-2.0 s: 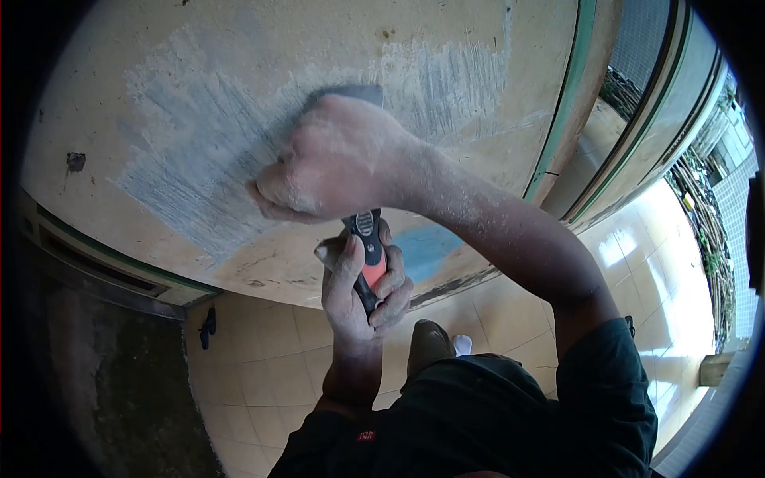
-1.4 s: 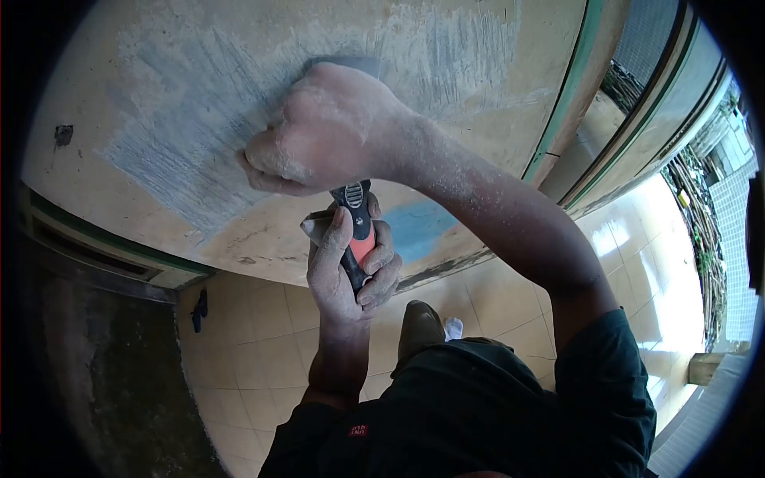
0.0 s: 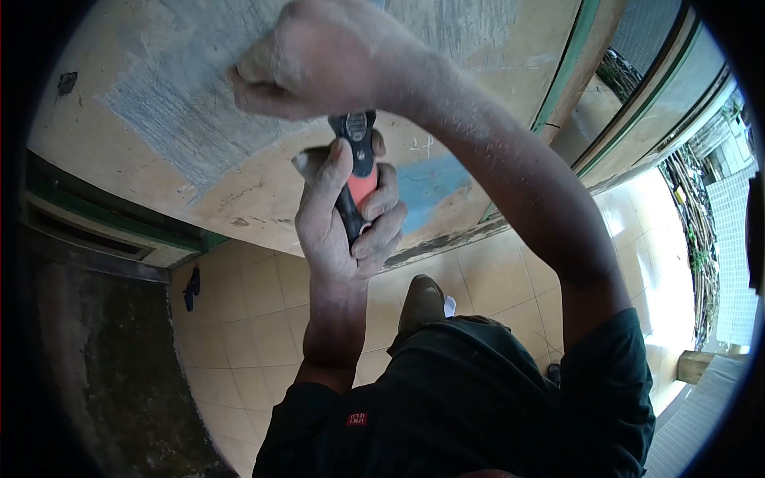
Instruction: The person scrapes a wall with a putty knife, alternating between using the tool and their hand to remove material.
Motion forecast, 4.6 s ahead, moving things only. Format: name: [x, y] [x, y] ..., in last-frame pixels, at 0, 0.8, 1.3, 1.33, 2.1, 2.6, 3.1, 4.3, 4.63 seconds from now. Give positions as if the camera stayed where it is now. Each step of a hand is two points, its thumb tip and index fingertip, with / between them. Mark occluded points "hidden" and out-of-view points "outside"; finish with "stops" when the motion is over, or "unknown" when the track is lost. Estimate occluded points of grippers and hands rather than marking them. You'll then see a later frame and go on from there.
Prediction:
putty knife with black and red handle: [350, 102] [408, 248] [368, 188] [367, 179] [416, 127] [405, 140] [416, 124] [416, 168] [410, 150]
folded piece of sandpaper: [306, 163] [316, 192] [320, 204] [317, 198] [356, 155] [342, 178] [357, 158] [377, 209] [374, 167]
left hand: [325, 141]/[378, 146] [385, 255]/[397, 266] [341, 221]/[370, 219] [341, 213]/[370, 209] [371, 155]/[400, 165] [370, 170]/[387, 195] [379, 149]/[395, 166] [413, 207]/[405, 185] [385, 193]/[417, 190]
right hand: [239, 89]/[285, 79] [402, 214]/[425, 238] [323, 146]/[366, 159] [319, 140]/[364, 152] [388, 73]/[416, 108] [367, 100]/[406, 127] [379, 77]/[413, 105] [441, 152]/[434, 156] [430, 125]/[409, 128]

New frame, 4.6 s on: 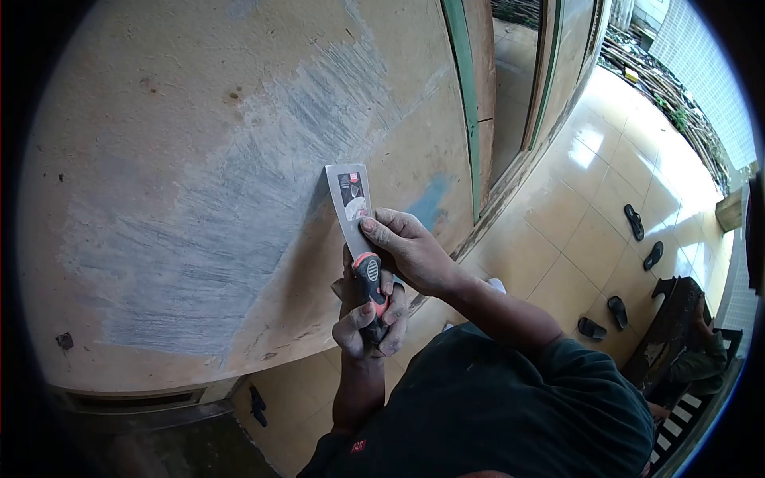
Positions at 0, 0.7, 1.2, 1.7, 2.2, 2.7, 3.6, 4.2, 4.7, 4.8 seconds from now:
putty knife with black and red handle: [363, 256] [363, 235] [363, 245] [368, 234] [367, 235] [371, 231] [380, 202] [380, 212] [378, 231] [379, 228]
folded piece of sandpaper: [343, 289] [353, 284] [356, 291] [358, 287] [350, 283] [357, 279] [357, 253] [357, 255] [363, 273] [362, 274]
left hand: [363, 308]/[390, 284] [400, 290]/[387, 261] [400, 298]/[383, 257] [356, 277]/[402, 250] [352, 266]/[397, 256] [362, 270]/[402, 269] [359, 239]/[402, 255] [363, 237]/[398, 246] [359, 264]/[415, 272] [360, 255]/[412, 273]
right hand: [368, 222]/[353, 233] [359, 251]/[358, 175] [354, 257]/[367, 187] [350, 238]/[369, 162] [354, 220]/[375, 160] [352, 227]/[372, 171] [363, 187]/[383, 143] [361, 191]/[389, 143] [361, 217]/[377, 164] [359, 210]/[374, 154]

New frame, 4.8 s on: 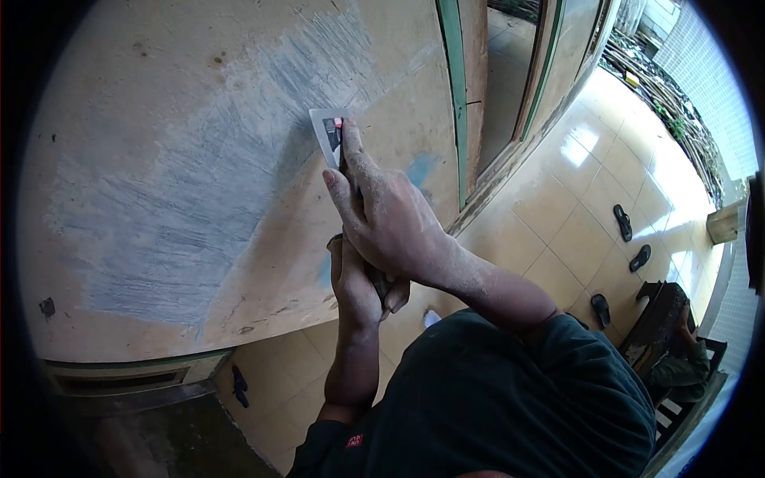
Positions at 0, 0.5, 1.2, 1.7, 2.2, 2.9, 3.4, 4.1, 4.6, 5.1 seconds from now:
putty knife with black and red handle: [354, 198] [362, 172] [391, 177] [387, 164] [392, 163] [397, 166] [435, 174] [499, 173] [442, 102] [441, 76]
folded piece of sandpaper: [335, 244] [342, 222] [383, 206] [382, 198] [392, 196] [402, 189] hidden hidden [490, 87] [503, 65]
left hand: [334, 225]/[385, 245] [338, 214]/[390, 205] [381, 204]/[420, 176] [385, 193]/[419, 177] [399, 196]/[412, 172] [403, 181]/[411, 156] [413, 196]/[432, 177] [554, 172]/[547, 154] [479, 76]/[457, 69] [492, 51]/[469, 42]
right hand: [334, 178]/[354, 125] [344, 164]/[367, 105] [395, 161]/[383, 134] [373, 134]/[378, 166] [379, 133]/[386, 159] [387, 143]/[382, 154] [432, 179]/[424, 182] [534, 207]/[510, 188] [490, 110]/[453, 122] [480, 93]/[464, 117]

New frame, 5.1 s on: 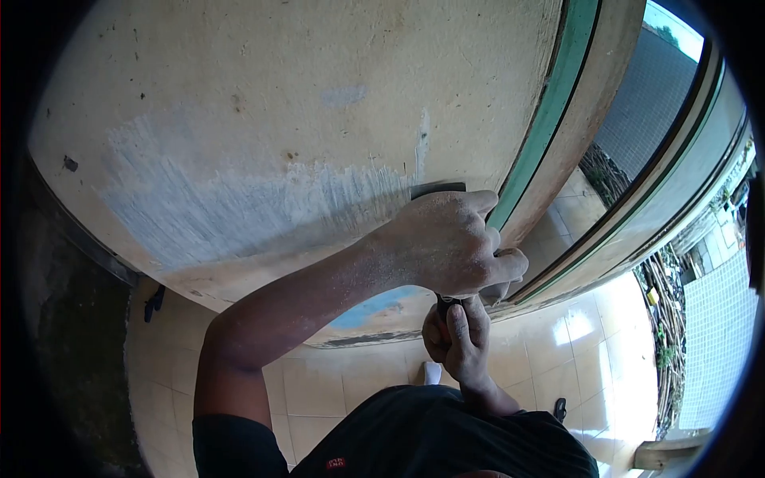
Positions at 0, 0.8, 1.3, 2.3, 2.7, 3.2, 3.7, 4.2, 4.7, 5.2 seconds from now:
putty knife with black and red handle: [446, 269] [448, 265] [453, 252] [446, 263] [434, 277] [435, 258] [437, 247] [432, 269] [448, 231] [442, 243]
folded piece of sandpaper: [497, 290] [504, 286] [513, 274] [501, 281] [484, 286] [488, 267] [502, 256] [489, 278] [517, 238] [503, 254]
left hand: [500, 273]/[488, 257] [497, 266]/[490, 250] [502, 257]/[493, 239] [494, 269]/[487, 259] [487, 271]/[480, 262] [479, 260]/[483, 251] [492, 252]/[500, 241] [478, 261]/[477, 255] [502, 241]/[501, 235] [493, 245]/[500, 234]
right hand: [460, 303]/[437, 308] [463, 300]/[442, 287] [468, 290]/[446, 267] [459, 305]/[440, 278] [447, 308]/[431, 286] [443, 294]/[426, 271] [448, 287]/[431, 259] [446, 303]/[428, 277] [460, 266]/[440, 244] [455, 278]/[432, 265]

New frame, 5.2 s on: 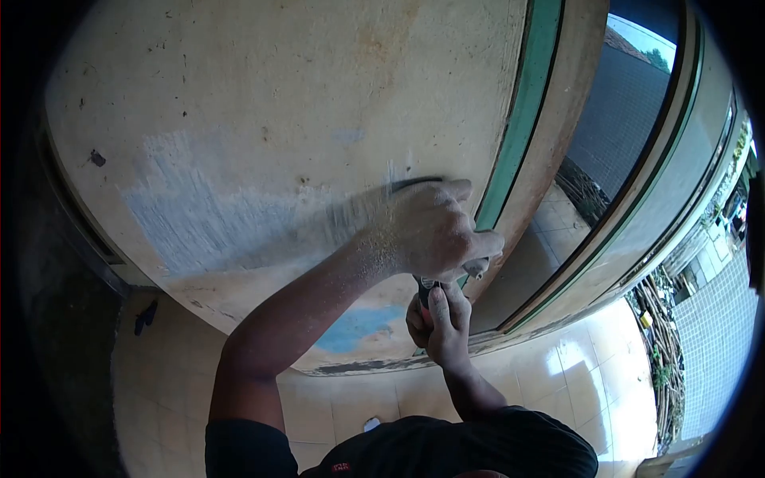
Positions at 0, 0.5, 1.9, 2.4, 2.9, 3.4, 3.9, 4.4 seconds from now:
putty knife with black and red handle: [424, 258] [424, 270] [426, 277] [438, 226] [426, 265] [422, 282] [417, 261] [428, 279]
folded piece of sandpaper: [477, 266] [467, 276] [473, 288] [498, 230] [469, 270] [455, 279] [460, 255] [474, 264]
left hand: [469, 260]/[473, 249] [464, 268]/[466, 257] [470, 277]/[471, 264] [491, 237]/[491, 230] [468, 262]/[474, 256] [457, 275]/[458, 270] [450, 252]/[469, 243] [474, 256]/[477, 253]
right hand: [436, 287]/[416, 277] [432, 292]/[414, 278] [438, 299]/[421, 287] [444, 258]/[427, 246] [430, 298]/[416, 275] [426, 310]/[414, 285] [426, 288]/[409, 278] [442, 303]/[424, 292]

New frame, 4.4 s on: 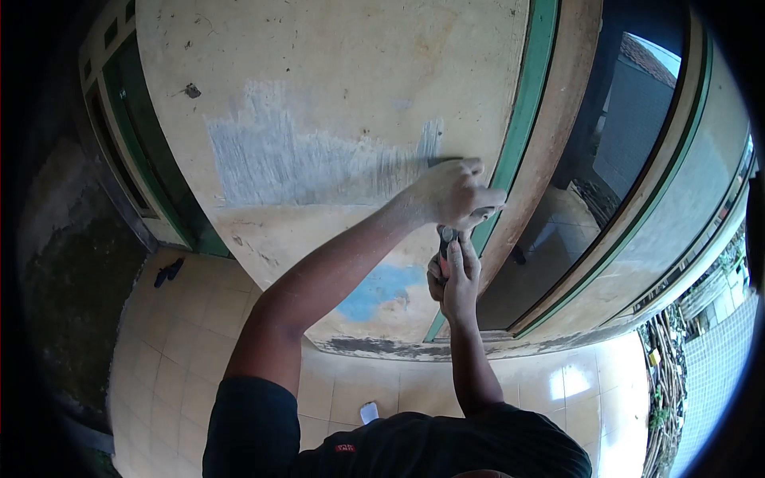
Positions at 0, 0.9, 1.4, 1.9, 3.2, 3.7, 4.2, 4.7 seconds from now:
putty knife with black and red handle: [446, 220] [461, 332] [461, 288] [421, 226] [397, 229] [398, 226] [397, 200] [399, 217]
folded piece of sandpaper: [483, 213] [407, 322] [414, 332] [392, 279] [374, 264] [376, 259] [374, 235] [379, 250]
left hand: [484, 208]/[485, 203] [399, 307]/[409, 307] [428, 321]/[436, 328] [419, 283]/[409, 258] [391, 257]/[412, 257] [384, 249]/[409, 242] [384, 224]/[410, 219] [388, 238]/[412, 239]
right hand: [454, 241]/[442, 233] [475, 343]/[460, 344] [465, 304]/[445, 310] [421, 243]/[397, 232] [359, 233]/[358, 218] [360, 225]/[351, 216] [354, 199]/[360, 192] [364, 216]/[366, 208]

